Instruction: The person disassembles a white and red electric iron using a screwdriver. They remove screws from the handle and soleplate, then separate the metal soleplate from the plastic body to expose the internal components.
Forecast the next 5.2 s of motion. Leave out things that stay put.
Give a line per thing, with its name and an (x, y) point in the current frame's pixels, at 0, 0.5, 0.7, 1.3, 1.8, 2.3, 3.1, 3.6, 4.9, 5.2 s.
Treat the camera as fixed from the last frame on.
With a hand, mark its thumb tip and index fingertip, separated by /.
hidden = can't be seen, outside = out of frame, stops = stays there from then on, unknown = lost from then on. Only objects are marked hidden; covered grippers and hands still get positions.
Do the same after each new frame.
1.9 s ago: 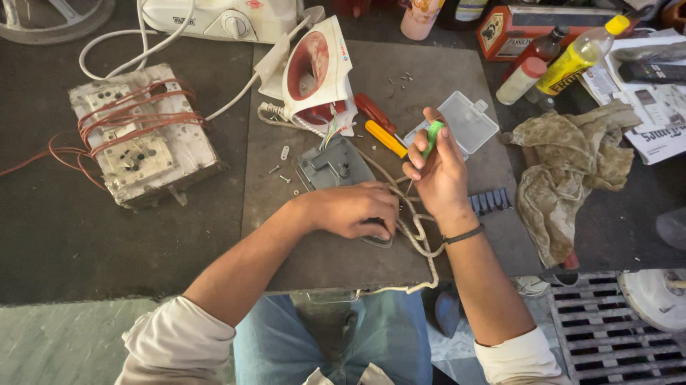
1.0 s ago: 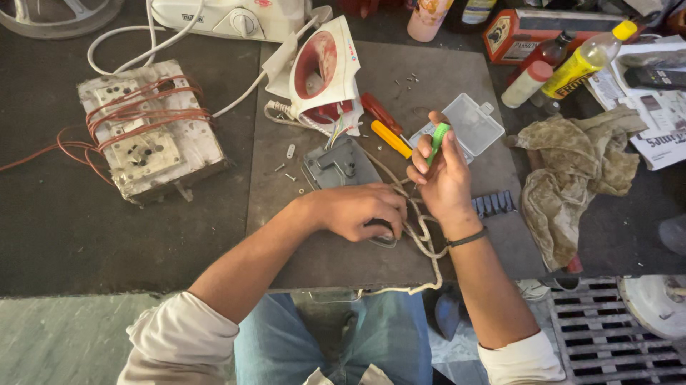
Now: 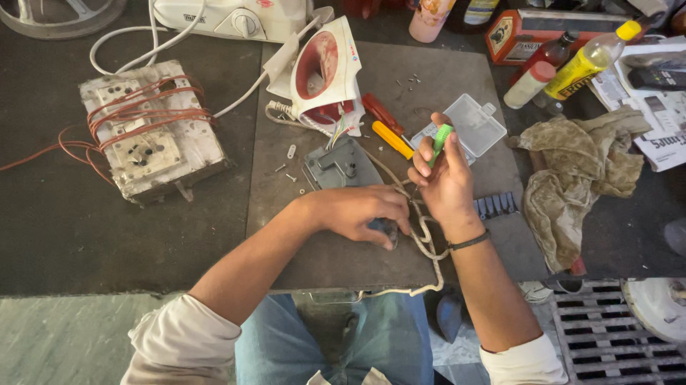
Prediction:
green-handled screwdriver: (439, 142) (440, 143) (440, 142) (441, 140) (441, 140) (441, 140) (442, 140) (441, 141) (447, 144) (424, 169)
small metal screw: hidden hidden hidden hidden hidden hidden hidden hidden (400, 198) (381, 154)
left hand: (386, 249)/(401, 235) (390, 246)/(394, 239) (393, 248)/(391, 236) (390, 248)/(399, 238) (394, 247)/(393, 238) (395, 246)/(390, 231) (395, 245)/(392, 234) (393, 243)/(393, 235) (385, 205)/(395, 195) (373, 149)/(376, 143)
right hand: (457, 133)/(435, 117) (457, 134)/(436, 118) (456, 133)/(435, 117) (457, 134)/(437, 117) (457, 132)/(437, 117) (457, 132)/(437, 116) (458, 132)/(438, 115) (457, 133)/(436, 117) (457, 139)/(439, 123) (391, 169)/(398, 162)

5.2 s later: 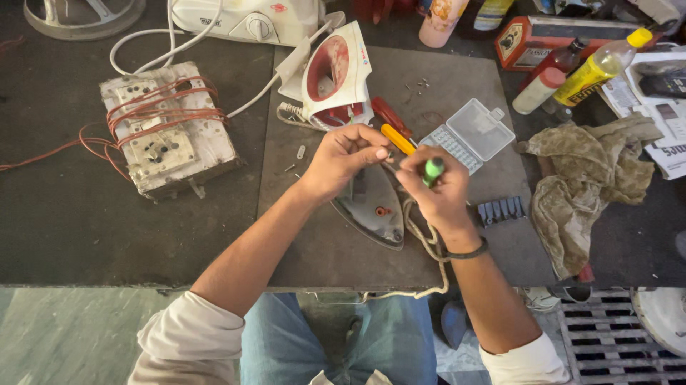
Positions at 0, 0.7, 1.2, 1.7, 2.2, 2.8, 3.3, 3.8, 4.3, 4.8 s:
green-handled screwdriver: (432, 173) (424, 156) (424, 157) (412, 159) (419, 151) (413, 153) (373, 154) (376, 157) (381, 160) (396, 145)
grey plastic soleplate cover: (371, 202) (371, 202) (371, 202) (371, 202) (371, 202) (371, 202) (358, 193) (361, 190) (360, 196) (361, 197)
small metal screw: (389, 157) (395, 153) (395, 156) (390, 161) (387, 155) (305, 210) stops
left hand: (382, 152)/(384, 146) (386, 160)/(388, 153) (387, 160)/(394, 148) (382, 162)/(387, 154) (378, 156)/(383, 150) (300, 212)/(311, 207) (317, 187)/(325, 139) (321, 190)/(327, 153) (324, 198)/(331, 152) (327, 197)/(330, 151)
right hand: (399, 173)/(406, 166) (401, 155)/(402, 152) (400, 158)/(400, 154) (392, 164)/(389, 159) (395, 153)/(406, 149) (384, 161)/(386, 159) (353, 179)/(365, 165) (352, 179)/(363, 168) (356, 188)/(366, 173) (369, 169)/(367, 160)

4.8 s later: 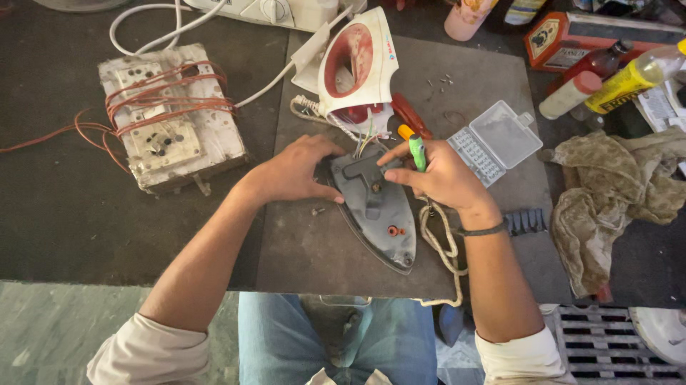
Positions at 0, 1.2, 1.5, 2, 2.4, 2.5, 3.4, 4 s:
green-handled screwdriver: (418, 153) (452, 149) (431, 155) (438, 148) (440, 143) (426, 164) (417, 153) (421, 144)
grey plastic soleplate cover: (377, 207) (376, 205) (376, 205) (376, 205) (376, 205) (374, 203) (393, 188) (393, 162)
left hand: (339, 202)/(344, 152) (350, 197)/(348, 150) (348, 205)/(344, 150) (351, 175)/(336, 138) (338, 197)/(347, 135) (333, 203)/(353, 134) (342, 191)/(356, 141) (343, 167)/(350, 131)
right hand: (387, 178)/(385, 166) (424, 157)/(428, 144) (414, 172)/(427, 159) (417, 168)/(423, 152) (408, 161)/(419, 139) (395, 182)/(403, 166) (399, 155)/(414, 176) (428, 131)/(427, 169)

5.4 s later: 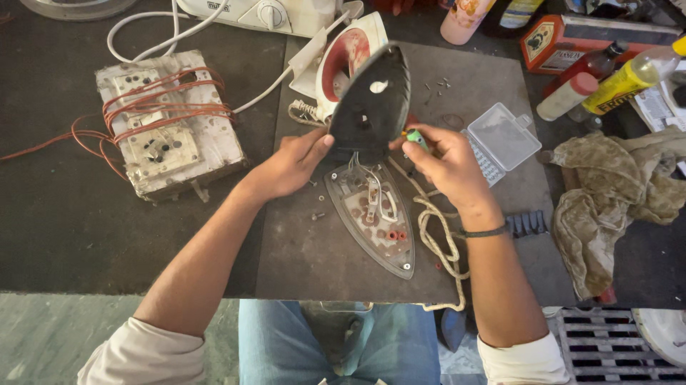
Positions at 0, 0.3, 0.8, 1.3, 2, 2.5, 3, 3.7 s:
green-handled screwdriver: (418, 141) (421, 142) (413, 137) (408, 125) (395, 156) (395, 159) stops
grey plastic soleplate cover: (372, 105) (364, 101) (352, 106) (339, 103) (336, 105) (338, 114) (340, 119) (338, 112)
left hand: (329, 139)/(328, 144) (328, 138)/(335, 123) (332, 145)/(330, 124) (329, 131)/(320, 118) (330, 129)/(325, 122) (331, 133)/(328, 124) stops
right hand: (405, 146)/(396, 145) (401, 146)/(398, 127) (391, 145)/(389, 121) (386, 134)/(379, 110) (383, 169)/(388, 158) (384, 170)/(394, 164) stops

